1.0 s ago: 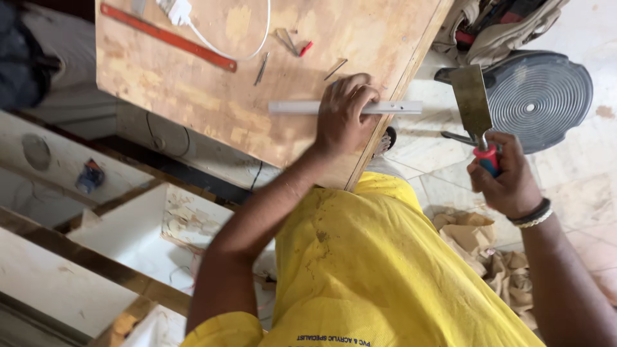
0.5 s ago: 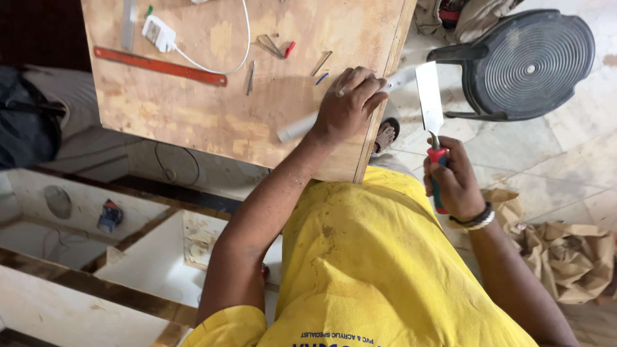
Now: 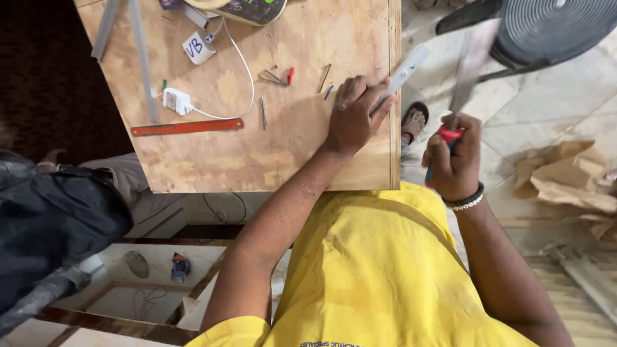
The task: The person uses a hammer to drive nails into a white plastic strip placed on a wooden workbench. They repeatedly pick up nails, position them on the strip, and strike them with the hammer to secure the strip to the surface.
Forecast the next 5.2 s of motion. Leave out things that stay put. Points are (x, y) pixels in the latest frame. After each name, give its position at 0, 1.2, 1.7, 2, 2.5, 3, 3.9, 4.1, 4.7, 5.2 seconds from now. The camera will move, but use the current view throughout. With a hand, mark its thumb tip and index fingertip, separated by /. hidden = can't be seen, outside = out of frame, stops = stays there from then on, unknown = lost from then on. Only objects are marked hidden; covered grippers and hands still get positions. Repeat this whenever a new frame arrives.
white plastic strip: (390, 88) (385, 88) (384, 92) (381, 93) (380, 88) (380, 95) (382, 90) stops
chisel with red and blue handle: (457, 108) (455, 105) (431, 110) (438, 104) (465, 95) (453, 101) (423, 113) (432, 110) (449, 106) (437, 101)
left hand: (392, 97)/(388, 78) (389, 101)/(384, 82) (389, 101)/(384, 84) (388, 100)/(383, 85) (383, 102)/(376, 91) (386, 102)/(378, 90) (390, 96)/(379, 86) stops
right hand: (432, 135)/(439, 121) (424, 125)/(430, 115) (420, 133)/(424, 118) (431, 123)/(427, 121) (448, 112)/(429, 116) (438, 114)/(423, 125) (416, 125)/(410, 121) (418, 122)/(411, 122) (427, 119)/(414, 122) (421, 115)/(410, 119)

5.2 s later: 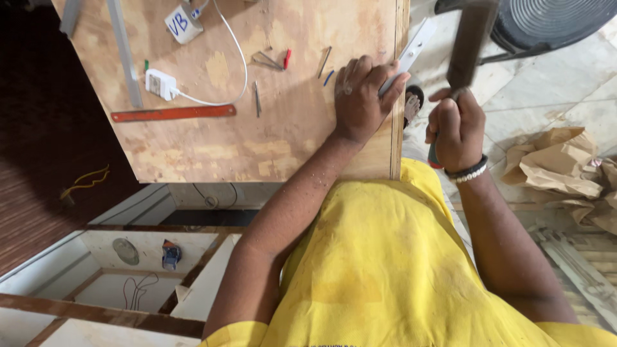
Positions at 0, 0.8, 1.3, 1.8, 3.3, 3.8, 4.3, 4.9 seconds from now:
chisel with red and blue handle: (460, 83) (439, 86) (449, 83) (457, 79) (440, 80) (447, 76) (453, 75) (439, 84)
right hand: (441, 99)/(428, 104) (444, 94)/(428, 101) (441, 95)/(427, 100) (443, 90)/(428, 95) (441, 86)/(423, 90) (441, 85)/(426, 92) (442, 84)/(428, 90) (437, 87)/(424, 94)

